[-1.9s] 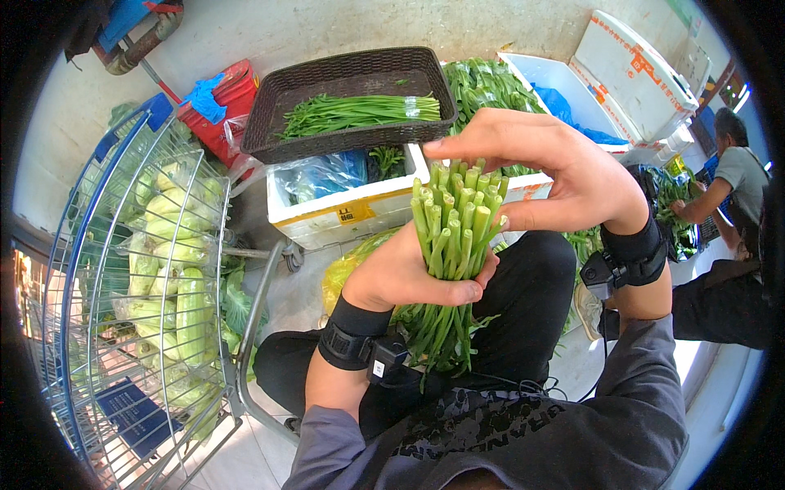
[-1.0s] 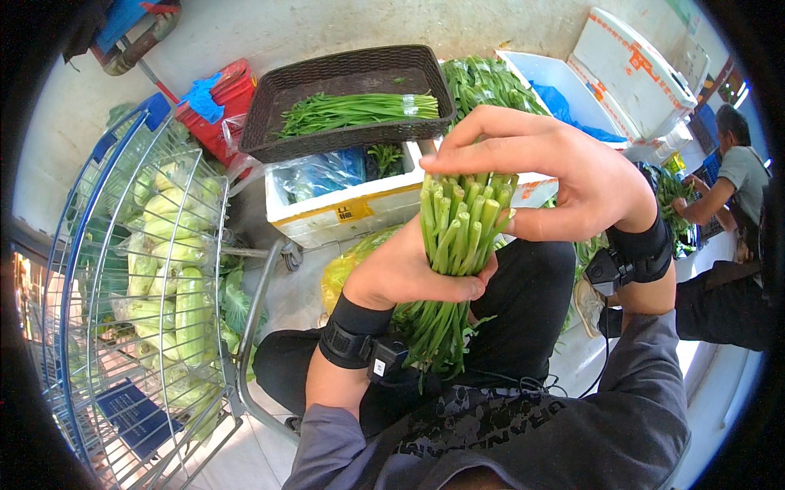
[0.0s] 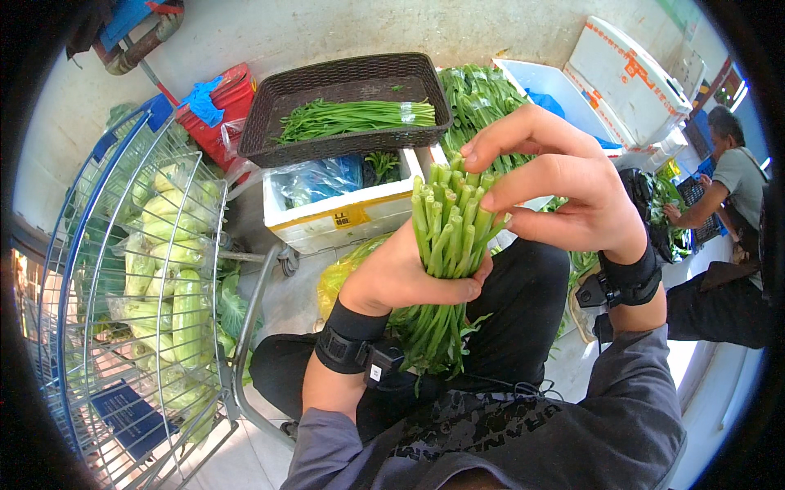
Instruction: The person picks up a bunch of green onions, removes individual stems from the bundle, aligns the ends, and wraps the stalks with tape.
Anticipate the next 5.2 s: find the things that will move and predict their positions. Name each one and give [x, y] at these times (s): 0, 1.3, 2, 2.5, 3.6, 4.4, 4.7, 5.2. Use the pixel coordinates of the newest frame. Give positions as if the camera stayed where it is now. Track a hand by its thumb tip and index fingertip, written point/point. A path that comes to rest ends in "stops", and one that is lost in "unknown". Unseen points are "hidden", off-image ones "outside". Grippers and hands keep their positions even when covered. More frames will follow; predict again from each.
left hand: [476, 296]/[494, 228] [477, 306]/[468, 201] [464, 304]/[451, 189] [461, 302]/[445, 186] [471, 296]/[465, 186] [476, 286]/[479, 231] [476, 286]/[479, 222] [473, 289]/[472, 199]
right hand: [501, 218]/[495, 201] [522, 258]/[514, 223] [530, 243]/[521, 218] [521, 242]/[514, 226] [541, 208]/[523, 200] [528, 234]/[524, 221] [519, 231]/[519, 216] [530, 227]/[520, 206]

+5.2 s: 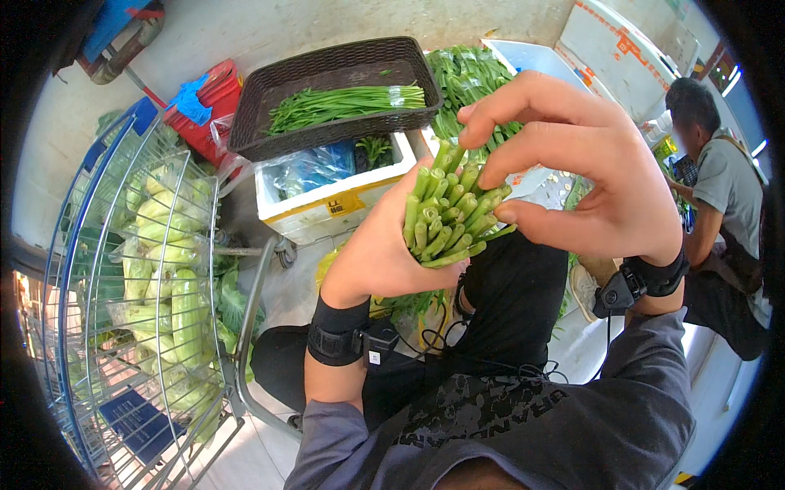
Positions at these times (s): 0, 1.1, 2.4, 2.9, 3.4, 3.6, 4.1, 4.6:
bunch of green onions: [446, 223] [456, 223] [468, 189] [458, 190] [448, 184] [444, 179] [398, 205] [388, 208]
roll of clear tape: hidden hidden hidden hidden hidden hidden [476, 208] [464, 245]
left hand: [467, 271]/[462, 178] [464, 262]/[454, 158] [476, 211]/[452, 145] [474, 223]/[455, 134] [467, 209]/[458, 173] [466, 204]/[455, 180] [422, 207]/[415, 197] [406, 213]/[397, 205]
right hand: [522, 203]/[510, 181] [521, 205]/[505, 182] [433, 184]/[439, 134] [442, 160]/[440, 124] [435, 141]/[434, 109] [430, 128]/[429, 96] [495, 179]/[483, 181] [468, 252]/[469, 245]

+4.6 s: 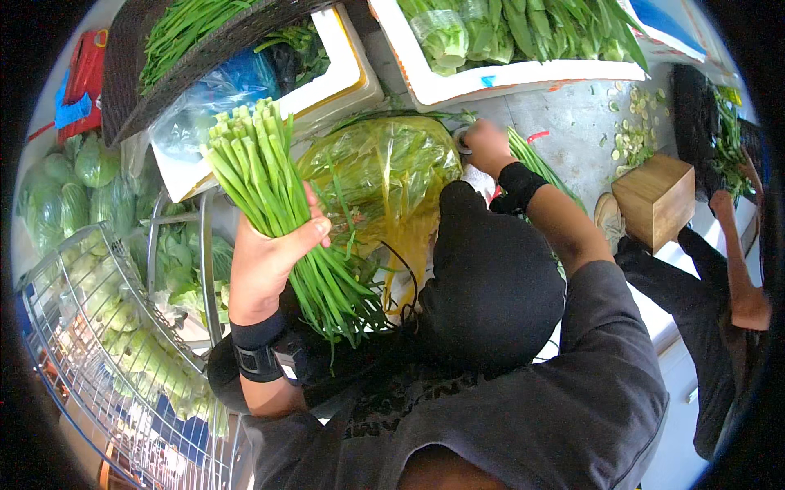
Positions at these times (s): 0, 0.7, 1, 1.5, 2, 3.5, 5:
bunch of green onions: [292, 220] [241, 301] [198, 340] [197, 357] [205, 331] [224, 322] [224, 298]
roll of clear tape: [464, 141] [475, 201] [254, 378] [215, 343] hidden [270, 283] [272, 268]
left hand: [324, 224]/[310, 199] [295, 310]/[262, 274] [248, 350]/[204, 327] [241, 374]/[212, 365] [260, 339]/[222, 331] [265, 316]/[239, 313] [248, 294]/[227, 275]
right hand: [468, 155]/[471, 143] [518, 218]/[496, 188] [313, 403]/[286, 367] [245, 345]/[181, 313] [266, 341]/[218, 330] [276, 280]/[262, 267] [322, 291]/[291, 270]

